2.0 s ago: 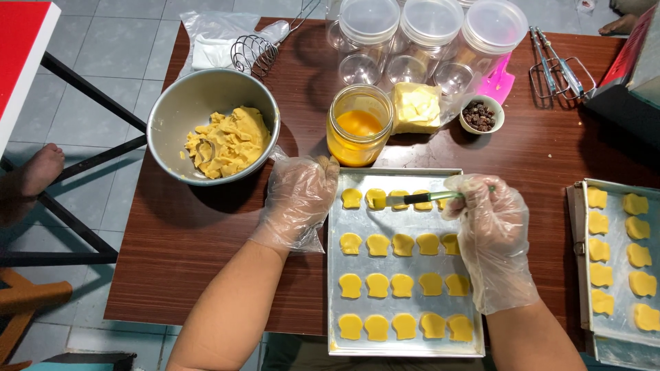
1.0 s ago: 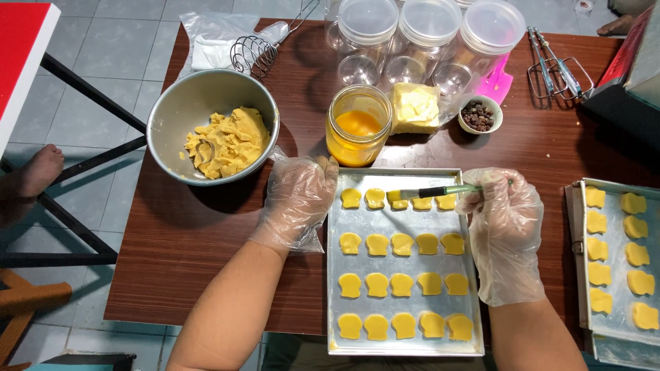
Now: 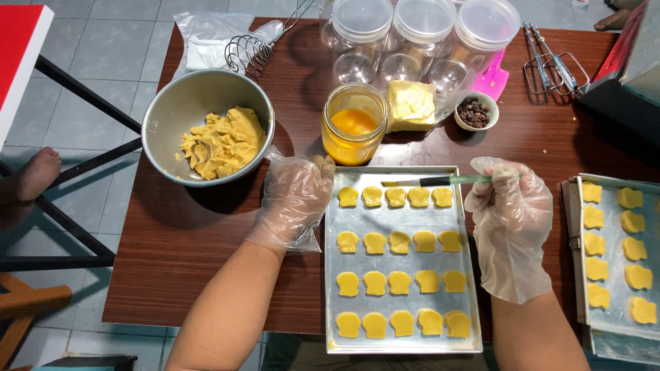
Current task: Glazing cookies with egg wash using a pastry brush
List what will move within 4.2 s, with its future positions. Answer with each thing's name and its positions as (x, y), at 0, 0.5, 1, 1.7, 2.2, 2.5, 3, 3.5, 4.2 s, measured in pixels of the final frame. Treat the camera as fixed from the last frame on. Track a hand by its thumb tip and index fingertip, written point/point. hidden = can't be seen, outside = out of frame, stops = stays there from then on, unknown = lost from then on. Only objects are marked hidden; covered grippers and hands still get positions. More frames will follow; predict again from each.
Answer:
green-handled pastry brush: (441, 181) (444, 189) (442, 191) (441, 176) (452, 177) (446, 180) (445, 182) (454, 187) (460, 186)
right hand: (500, 165)/(491, 172) (502, 170)/(485, 182) (461, 172)/(475, 183) (494, 166)/(483, 171) (481, 183)/(479, 168) (494, 174)/(476, 175) (482, 165)/(473, 170) (496, 160)/(485, 174) (501, 160)/(497, 166)

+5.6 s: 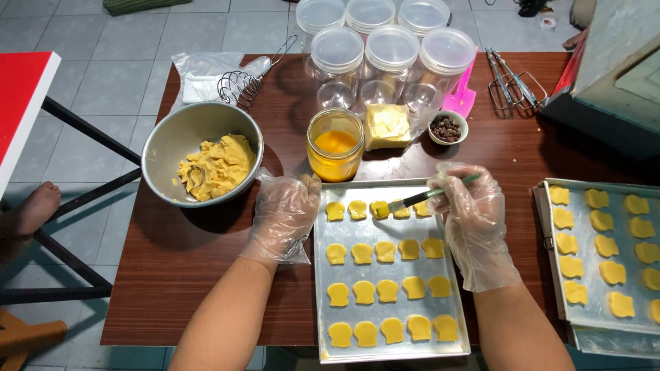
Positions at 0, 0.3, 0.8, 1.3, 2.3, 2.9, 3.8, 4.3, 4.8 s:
green-handled pastry brush: (427, 195) (449, 191) (448, 190) (443, 194) (466, 189) (465, 192) (472, 189) (474, 187) (478, 189)
right hand: (440, 173)/(450, 170) (467, 165)/(477, 163) (466, 162)/(474, 162) (455, 166)/(465, 163) (492, 164)/(497, 160) (484, 167)/(491, 164) (499, 164)/(508, 162) (501, 164)/(509, 161) (507, 175)/(517, 168)

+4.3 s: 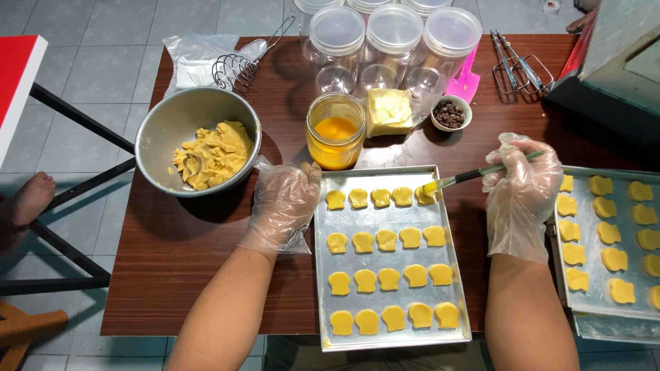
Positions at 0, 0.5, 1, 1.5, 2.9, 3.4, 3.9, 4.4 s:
green-handled pastry brush: (477, 173) (482, 175) (391, 221) (374, 222) (390, 214) (383, 213) (383, 217) (397, 220)
right hand: (506, 149)/(514, 146) (512, 160)/(523, 153) (411, 209)/(401, 201) (393, 214)/(383, 211) (410, 200)/(408, 198) (401, 199)/(397, 200) (399, 202)/(396, 207) (412, 202)/(415, 200)

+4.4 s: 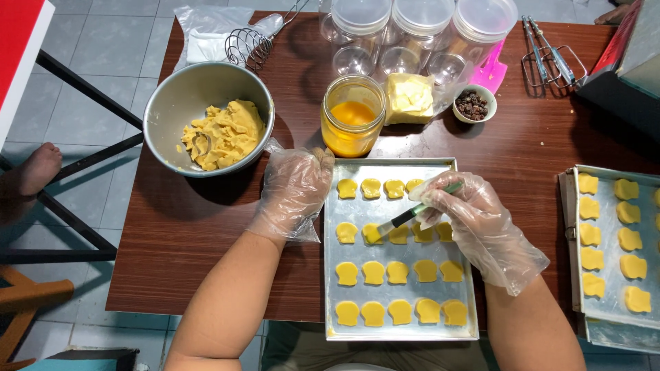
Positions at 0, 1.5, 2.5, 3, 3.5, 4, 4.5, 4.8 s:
green-handled pastry brush: (411, 213) (428, 207) (421, 205) (452, 216) (449, 223) (464, 222) (464, 221) (450, 226)
right hand: (429, 195)/(433, 193) (448, 190)/(446, 186) (441, 188)/(439, 180) (485, 204)/(487, 202) (477, 213)/(475, 197) (492, 209)/(490, 197) (495, 209)/(495, 202) (476, 214)/(475, 210)

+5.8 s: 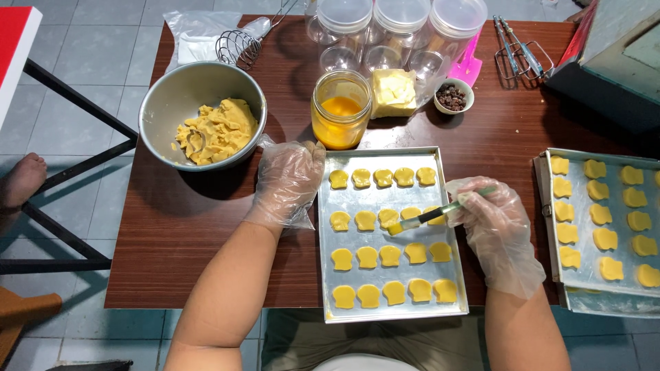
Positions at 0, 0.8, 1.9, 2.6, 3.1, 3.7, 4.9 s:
green-handled pastry brush: (440, 211) (465, 195) (474, 197) (467, 201) (473, 202) (465, 208) (475, 186)
right hand: (465, 195)/(466, 190) (495, 183)/(500, 179) (500, 186)/(504, 180) (494, 188)/(500, 182) (502, 189)/(505, 182) (490, 191)/(491, 184) (515, 171)/(502, 174)

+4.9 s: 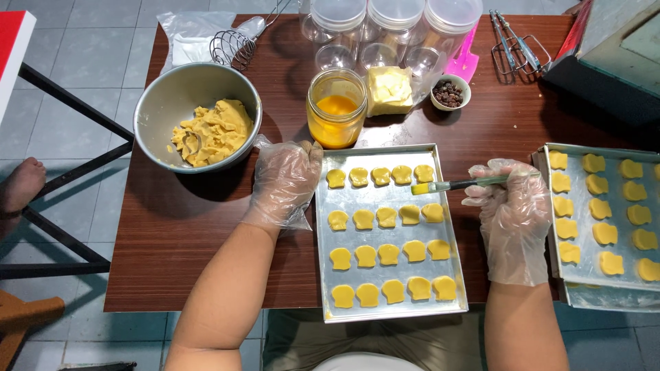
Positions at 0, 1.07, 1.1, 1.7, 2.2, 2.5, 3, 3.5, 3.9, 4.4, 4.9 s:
green-handled pastry brush: (472, 182) (486, 198) (484, 199) (486, 201) (492, 202) (485, 197) (485, 201) (489, 205) (503, 204) (479, 182) (408, 95)
right hand: (512, 166)/(499, 170) (528, 174)/(517, 158) (525, 175)/(515, 157) (527, 179)/(511, 162) (533, 188)/(518, 173) (520, 181)/(509, 174) (516, 186)/(511, 181) (523, 194)/(518, 181) (557, 184)/(551, 190) (517, 178)/(513, 177) (471, 88)/(451, 94)

